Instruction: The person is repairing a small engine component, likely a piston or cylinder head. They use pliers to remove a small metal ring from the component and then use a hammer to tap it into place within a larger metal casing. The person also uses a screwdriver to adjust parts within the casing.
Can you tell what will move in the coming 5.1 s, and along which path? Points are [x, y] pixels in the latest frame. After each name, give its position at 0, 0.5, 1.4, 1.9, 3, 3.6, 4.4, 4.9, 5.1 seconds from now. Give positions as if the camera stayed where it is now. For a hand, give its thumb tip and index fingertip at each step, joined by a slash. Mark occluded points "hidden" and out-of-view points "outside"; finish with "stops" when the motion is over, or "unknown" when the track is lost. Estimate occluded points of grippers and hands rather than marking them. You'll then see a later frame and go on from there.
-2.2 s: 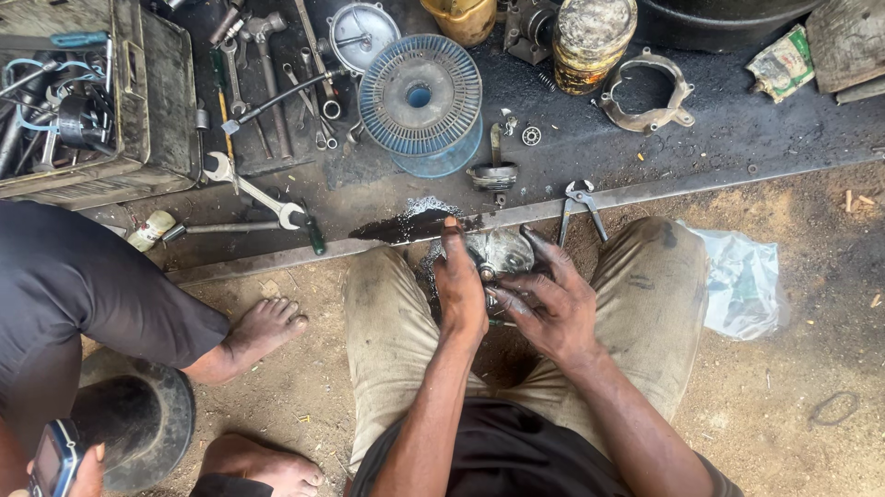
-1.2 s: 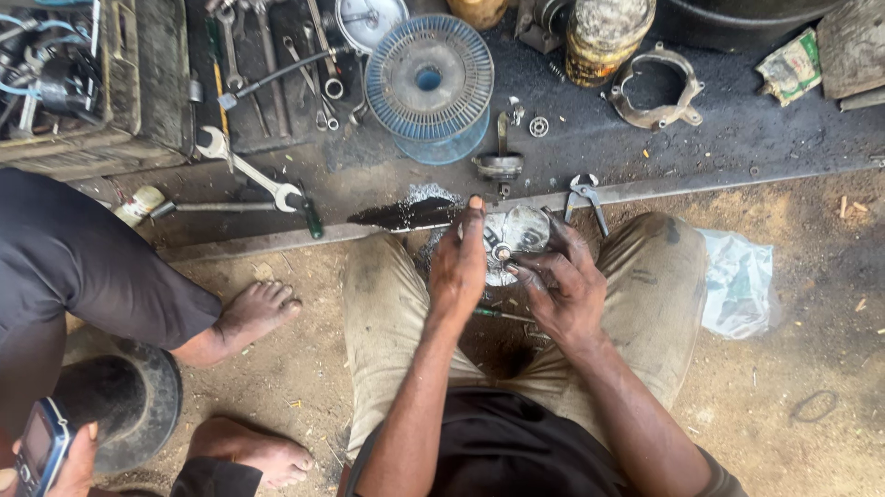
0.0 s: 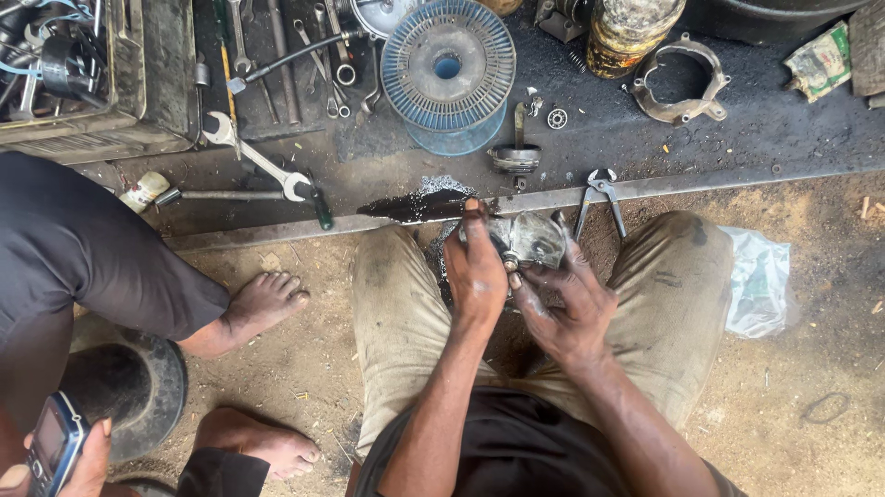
greasy round metal engine component: [520, 246] [514, 242] [526, 241] [519, 249] [520, 259] [536, 249] stops
left hand: [467, 210]/[487, 235] [475, 221]/[458, 199] [491, 229]/[479, 203] [477, 208]/[479, 224] [474, 209]/[493, 242] [503, 233]/[495, 211] [495, 212]/[498, 220] [490, 208]/[498, 221] [485, 211]/[498, 228]
right hand: [516, 277]/[534, 264] [520, 286]/[522, 267] [531, 275]/[538, 265] [528, 272]/[532, 259] [533, 289]/[550, 245] [538, 282]/[541, 279] [542, 272]/[550, 278] [555, 265]/[577, 227] [560, 251]/[551, 237]

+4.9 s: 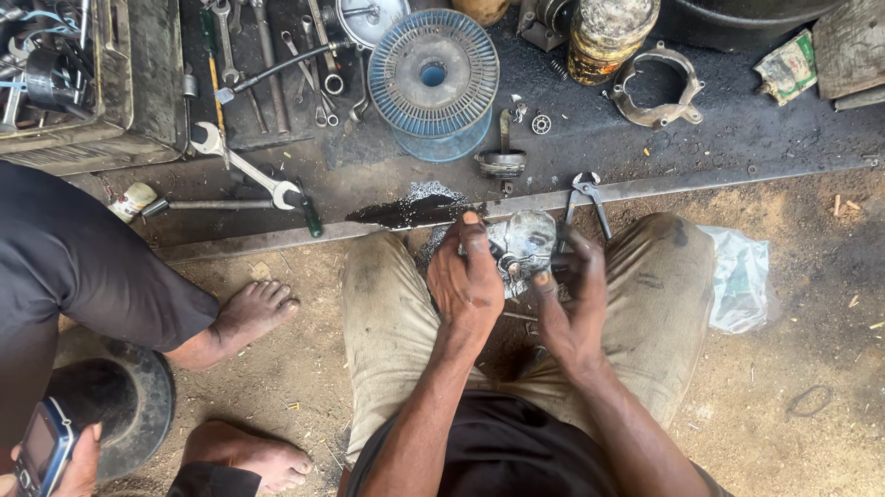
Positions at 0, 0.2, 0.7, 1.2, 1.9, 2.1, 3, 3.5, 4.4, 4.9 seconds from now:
greasy round metal engine component: [519, 251] [518, 257] [592, 209] [578, 226] [489, 274] [481, 278] [492, 292] stops
left hand: [474, 223]/[483, 235] [470, 225]/[484, 241] [453, 232]/[453, 220] [527, 254]/[521, 225] [382, 255]/[453, 217] [366, 272]/[436, 213] [364, 257]/[456, 235] [376, 256]/[448, 226] [386, 250]/[461, 235] [391, 246]/[455, 230]
right hand: [539, 276]/[559, 239] [544, 262]/[535, 249] [628, 212]/[603, 207] [590, 233]/[579, 241] [511, 258]/[494, 271] [507, 260]/[485, 277] [523, 292]/[534, 271] [534, 299]/[550, 282] [521, 308]/[526, 282] [519, 314]/[529, 278]

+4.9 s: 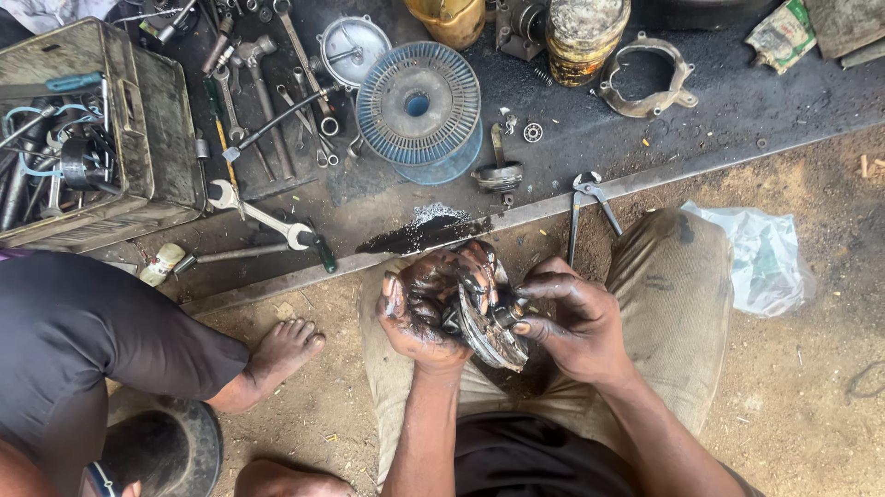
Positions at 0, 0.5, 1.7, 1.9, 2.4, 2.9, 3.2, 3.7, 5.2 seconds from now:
greasy round metal engine component: [489, 320] [490, 318] [502, 309] [498, 301] [500, 290] [490, 322] [473, 297] [461, 293] [469, 314]
large pliers with one red handle: hidden hidden hidden hidden hidden outside outside outside [455, 378]
left hand: [385, 282]/[443, 259] [396, 283]/[445, 261] [455, 289]/[503, 271] [450, 278]/[490, 256] [422, 267]/[486, 241] [429, 249]/[488, 251] [410, 247]/[453, 248] [396, 246]/[443, 235] [385, 278]/[437, 255]
right hand: [516, 332]/[520, 297] [516, 327]/[511, 298] [534, 306]/[536, 297] [522, 301]/[527, 295] [518, 300]/[518, 287] [508, 335]/[514, 306] [613, 315]/[617, 292] [749, 275]/[797, 249] [534, 386]/[553, 336]

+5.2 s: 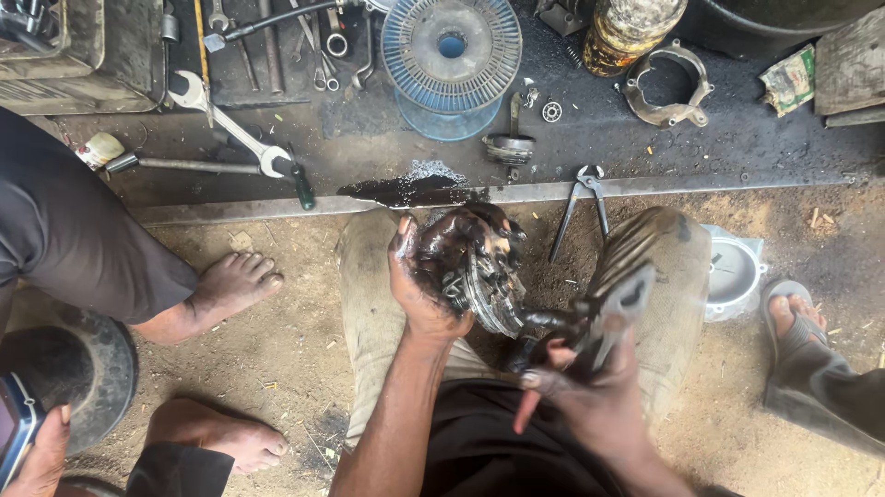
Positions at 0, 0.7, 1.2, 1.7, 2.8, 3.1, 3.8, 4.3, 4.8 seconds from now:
greasy round metal engine component: [487, 283] [492, 295] [462, 266] [466, 273] [469, 271] [470, 268] [464, 260] [472, 283] [478, 293]
large pliers with one red handle: [597, 338] [560, 337] [596, 312] [590, 282] [563, 288] [575, 287] [589, 265] [566, 276] [548, 305]
left hand: [401, 227]/[465, 215] [378, 236]/[467, 218] [357, 214]/[395, 188] [382, 199]/[421, 187] [380, 194]/[422, 182] [376, 195]/[439, 180] [357, 169]/[417, 158] [414, 154]/[484, 176] [427, 164]/[495, 175]
right hand: [536, 367]/[566, 320] [504, 362]/[543, 322] [591, 367]/[592, 328] [641, 330]/[651, 282] [637, 318]/[637, 281] [642, 323]/[636, 286] [683, 306]/[670, 242] [678, 298]/[642, 257] [656, 331]/[614, 296]

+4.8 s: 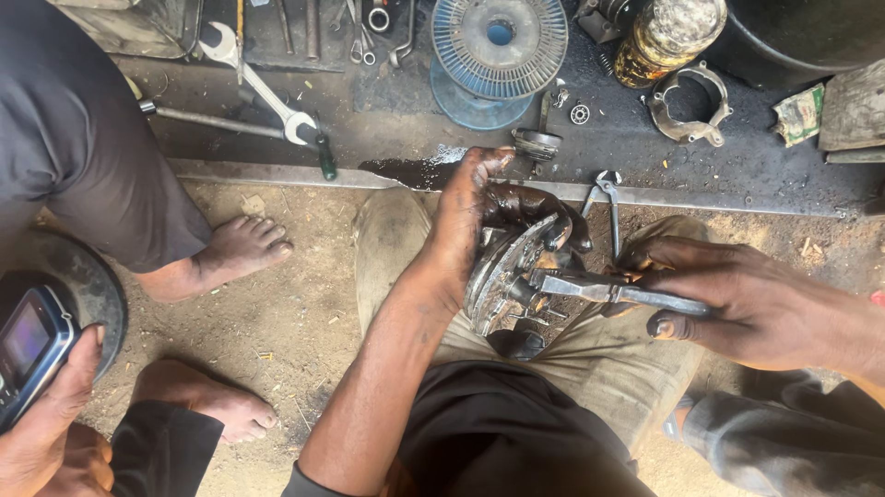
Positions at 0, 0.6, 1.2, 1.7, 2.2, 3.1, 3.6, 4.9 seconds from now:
greasy round metal engine component: [512, 279] [513, 282] [525, 285] [499, 262] [518, 272] [522, 288] [522, 288] [533, 280]
large pliers with one red handle: [615, 290] [611, 302] [593, 327] [606, 343] [623, 269] [582, 239] [576, 235] [601, 232]
left hand: [480, 142]/[544, 164] [474, 145]/[537, 161] [465, 156]/[551, 189] [411, 156]/[503, 176] [423, 177]/[498, 171] [440, 250]/[485, 229] [434, 247]/[486, 227] [407, 228]/[513, 232]
right hand: [671, 336]/[633, 298] [660, 348]/[643, 304] [597, 367]/[594, 364] [613, 372]/[616, 338] [556, 315]/[575, 287] [552, 303]/[545, 289] [560, 301]/[552, 269] [563, 310]/[569, 276]

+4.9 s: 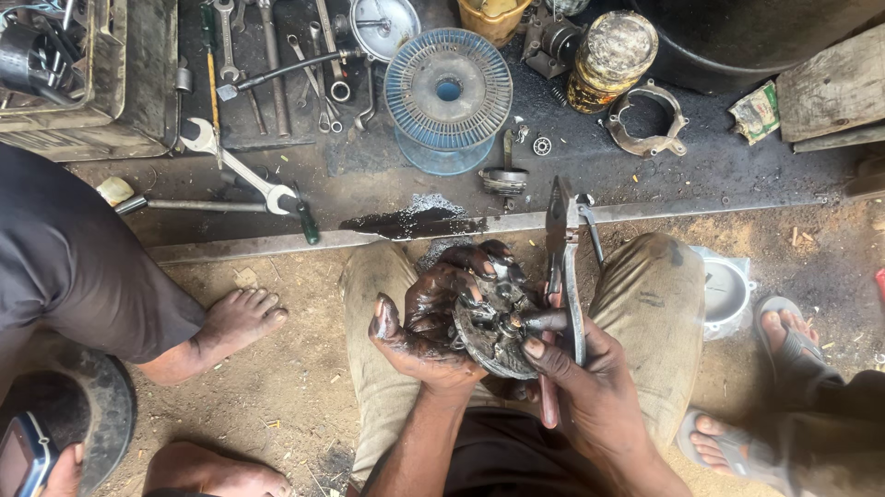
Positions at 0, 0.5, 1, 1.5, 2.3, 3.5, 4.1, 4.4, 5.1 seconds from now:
greasy round metal engine component: [501, 327] [502, 333] [527, 320] [537, 294] [621, 311] [580, 304] [542, 275] stops
large pliers with one red handle: [561, 269] [577, 277] [601, 232] [601, 266] [692, 232] [659, 221] [639, 311] [612, 340] [578, 349]
left hand: [373, 299]/[468, 288] [384, 327]/[478, 309] [480, 290]/[527, 284] [500, 301]/[505, 275] [627, 259]/[604, 279] [577, 260]/[574, 289] [545, 231]/[508, 239] [525, 232]/[527, 237] [510, 261]/[489, 237]
right hand: [538, 350]/[540, 315] [535, 343]/[530, 328] [567, 321]/[564, 303] [593, 309]/[577, 307] [666, 297]/[650, 284] [622, 275]/[620, 257] [687, 366]/[684, 327] [644, 410]/[608, 378] [628, 424]/[569, 398]

